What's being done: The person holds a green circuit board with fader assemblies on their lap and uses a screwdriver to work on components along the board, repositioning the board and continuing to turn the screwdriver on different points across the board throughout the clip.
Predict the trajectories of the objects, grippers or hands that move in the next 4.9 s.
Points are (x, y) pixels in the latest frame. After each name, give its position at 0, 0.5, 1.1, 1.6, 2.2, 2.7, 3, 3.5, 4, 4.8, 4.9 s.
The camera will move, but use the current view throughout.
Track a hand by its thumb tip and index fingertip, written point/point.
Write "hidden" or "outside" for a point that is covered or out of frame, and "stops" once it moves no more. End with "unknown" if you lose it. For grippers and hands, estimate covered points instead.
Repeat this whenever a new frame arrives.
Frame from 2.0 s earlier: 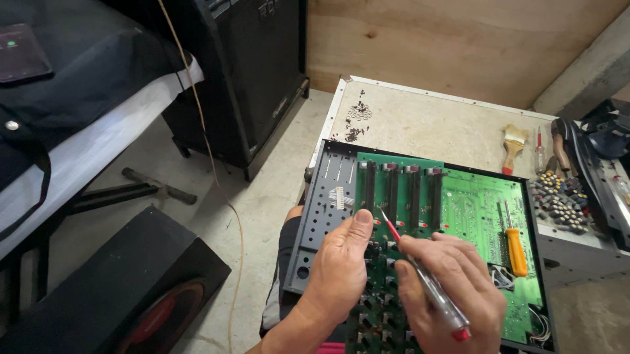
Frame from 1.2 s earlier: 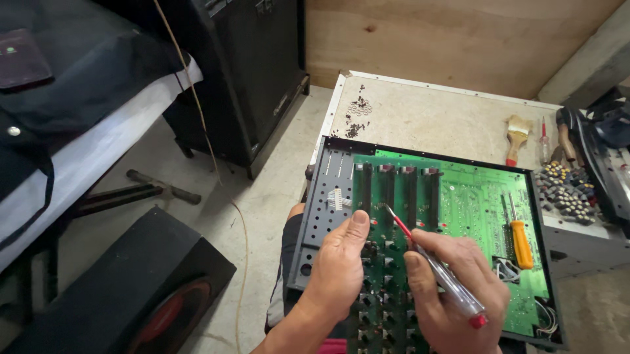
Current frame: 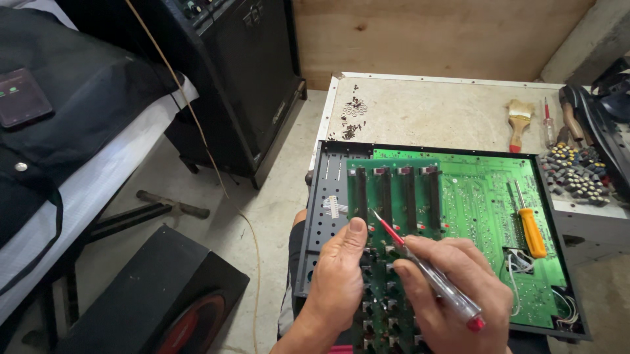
clear and red tester screwdriver: (428, 271) (430, 271) (425, 272) (426, 272) (409, 281) (399, 281) (397, 282) (403, 276) (425, 276) (438, 274) (437, 273)
right hand: (399, 261)/(414, 237) (403, 260)/(418, 238) (399, 261)/(413, 239) (399, 260)/(414, 240) (383, 264)/(398, 248) (383, 276)/(387, 255) (382, 275)/(383, 255) (386, 261)/(398, 249) (401, 259)/(412, 244) (415, 251)/(426, 244) (415, 252)/(426, 243)

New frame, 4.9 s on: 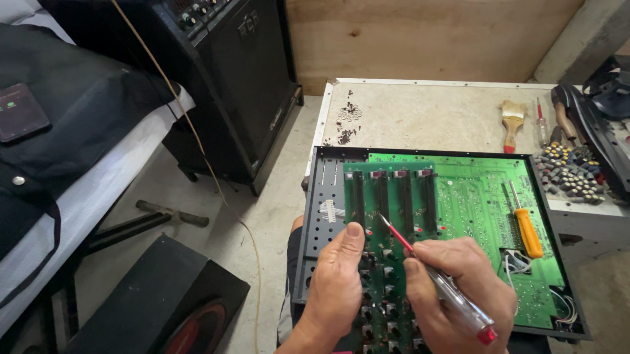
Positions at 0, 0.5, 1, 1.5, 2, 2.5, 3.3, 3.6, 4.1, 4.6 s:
clear and red tester screwdriver: (436, 278) (435, 279) (431, 283) (448, 282) (441, 282) (459, 276) (449, 263) (445, 263) (437, 280) (441, 278)
left hand: (351, 226)/(381, 241) (354, 225)/(380, 246) (361, 225)/(383, 252) (358, 227)/(385, 249) (359, 227)/(381, 255) (352, 223)/(385, 236) (347, 234)/(380, 235) (347, 234)/(377, 231) (351, 236)/(380, 241) (342, 241)/(358, 238)
right hand: (414, 257)/(424, 248) (411, 257)/(421, 245) (408, 258)/(420, 246) (424, 256)/(433, 251) (415, 257)/(426, 248) (432, 258)/(445, 241) (432, 257)/(439, 239) (428, 257)/(433, 239) (414, 269)/(424, 252) (420, 268)/(424, 249)

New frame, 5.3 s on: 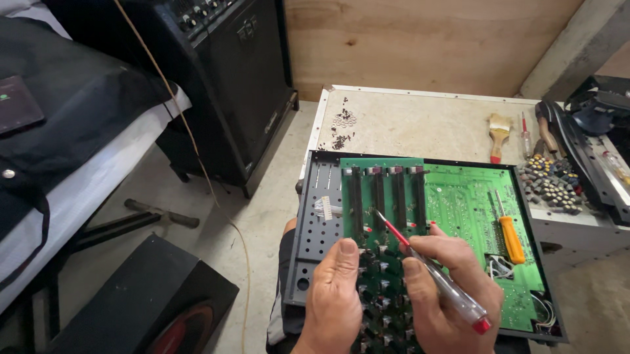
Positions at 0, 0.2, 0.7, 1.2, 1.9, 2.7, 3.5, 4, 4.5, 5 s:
green circuit board with faders: (390, 290) (389, 289) (360, 286) (293, 299) (312, 292) (299, 305) stops
clear and red tester screwdriver: (431, 270) (427, 273) (471, 269) (374, 317) (391, 316) (381, 304) (370, 292) (371, 288) (379, 279) (377, 283)
left hand: (347, 242)/(375, 248) (348, 242)/(372, 249) (309, 232)/(343, 231) (238, 258)/(278, 247) (266, 283)/(288, 253) (281, 292)/(291, 262) (286, 296)/(291, 263) stops
right hand: (413, 257)/(417, 242) (407, 254)/(413, 243) (443, 265)/(445, 242) (357, 329)/(354, 298) (371, 317)/(360, 297) (374, 312)/(385, 296) (370, 307)/(372, 281) (372, 298)/(373, 273) (380, 288)/(387, 270) (377, 287)/(382, 270)

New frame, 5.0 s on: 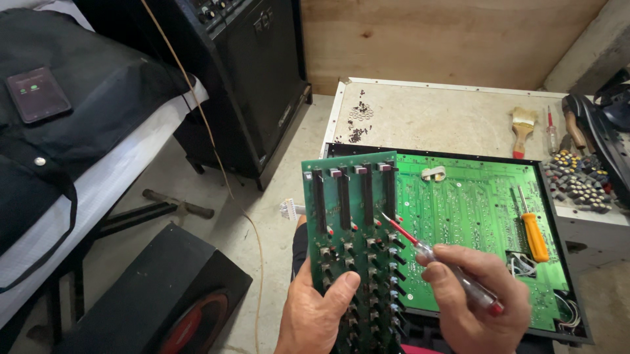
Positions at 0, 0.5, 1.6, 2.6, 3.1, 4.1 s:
green circuit board with faders: (361, 282) (363, 282) (377, 298) (380, 291) (379, 290) (379, 296)
clear and red tester screwdriver: (439, 262) (439, 260) (450, 266) (451, 246) (453, 251) (453, 260)
left hand: (354, 275)/(350, 242) (356, 274)/(353, 244) (359, 256)/(369, 250) (379, 272)/(380, 249) (380, 277)/(379, 252) (379, 285)/(375, 258)
right hand: (439, 266)/(444, 250) (437, 264)/(444, 250) (445, 275)/(440, 252) (431, 238)/(436, 227) (431, 241)/(438, 232) (430, 248)/(436, 238)

